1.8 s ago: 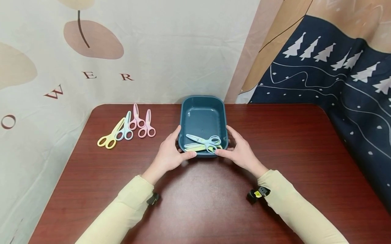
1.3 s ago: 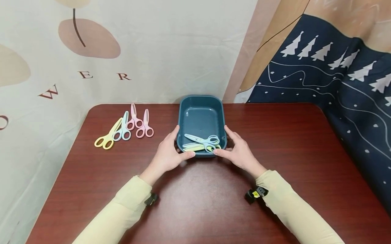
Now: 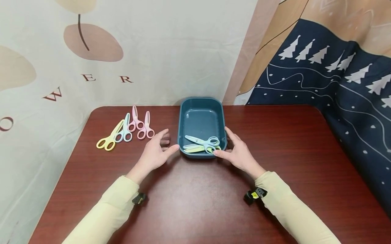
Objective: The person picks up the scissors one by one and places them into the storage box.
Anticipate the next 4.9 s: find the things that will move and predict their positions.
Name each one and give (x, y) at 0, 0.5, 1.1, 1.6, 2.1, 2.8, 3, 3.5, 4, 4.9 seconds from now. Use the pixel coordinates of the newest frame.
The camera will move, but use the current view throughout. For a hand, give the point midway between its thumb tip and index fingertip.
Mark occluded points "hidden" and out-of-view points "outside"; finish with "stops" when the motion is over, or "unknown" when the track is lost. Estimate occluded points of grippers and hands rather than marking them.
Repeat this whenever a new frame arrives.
left hand: (166, 138) (154, 133) (144, 130) (142, 131) (142, 131) (142, 132) (142, 132) (142, 136) (146, 139) (147, 139)

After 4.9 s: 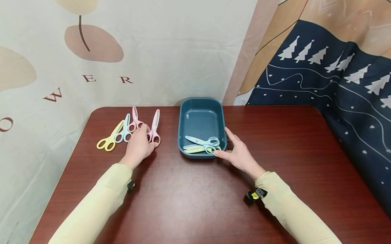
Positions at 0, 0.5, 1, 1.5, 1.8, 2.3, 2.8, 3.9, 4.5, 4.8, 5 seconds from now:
pink scissors: (154, 129) (156, 129) (158, 129) (159, 128) (160, 126) (163, 121) (170, 120) (187, 122) (193, 125) (195, 128) (196, 129)
left hand: (147, 139) (149, 139) (150, 137) (148, 133) (149, 130) (152, 125) (159, 123) (175, 124) (182, 126) (185, 128) (185, 129)

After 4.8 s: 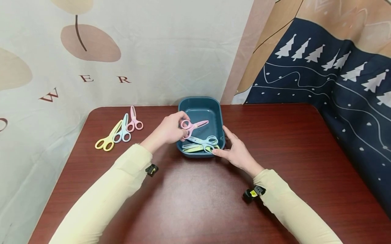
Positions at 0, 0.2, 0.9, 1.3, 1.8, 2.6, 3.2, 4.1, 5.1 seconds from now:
pink scissors: (193, 127) (194, 128) (199, 132) (201, 136) (200, 138) (202, 130) (197, 129) stops
left hand: (183, 127) (184, 128) (188, 133) (189, 137) (189, 135) (190, 135) (185, 129) (170, 124) (152, 122)

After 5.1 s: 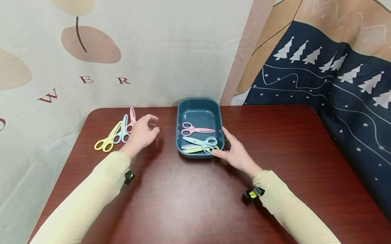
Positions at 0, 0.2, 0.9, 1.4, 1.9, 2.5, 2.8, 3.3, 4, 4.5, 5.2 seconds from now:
pink scissors: (133, 119) (133, 119) (133, 119) (135, 117) (135, 117) (135, 117) (135, 117) (136, 118) (140, 119) (143, 121) (149, 123)
left hand: (151, 123) (147, 123) (138, 122) (132, 121) (130, 121) (131, 122) (131, 123) (133, 124) (136, 127) (139, 130) (141, 130)

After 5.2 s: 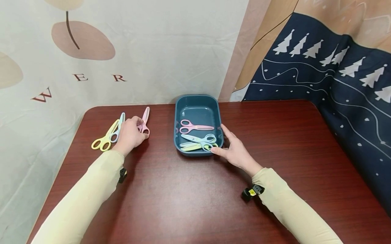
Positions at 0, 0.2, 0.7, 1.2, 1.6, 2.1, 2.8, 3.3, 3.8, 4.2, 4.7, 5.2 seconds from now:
pink scissors: (144, 122) (144, 121) (147, 123) (148, 123) (148, 123) (148, 122) (151, 120) (156, 118) (162, 117) (167, 115) (173, 114) (177, 114)
left hand: (138, 129) (139, 129) (141, 127) (139, 124) (138, 124) (138, 123) (141, 119) (146, 118) (153, 115) (158, 113) (163, 112) (167, 111)

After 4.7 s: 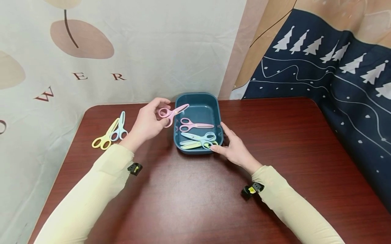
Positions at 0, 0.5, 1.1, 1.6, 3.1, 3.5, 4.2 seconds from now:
pink scissors: (173, 113) (177, 112) (183, 109) (186, 108) (194, 113) (195, 116) (201, 124)
left hand: (163, 111) (167, 109) (174, 105) (178, 103) (185, 107) (186, 110) (185, 115)

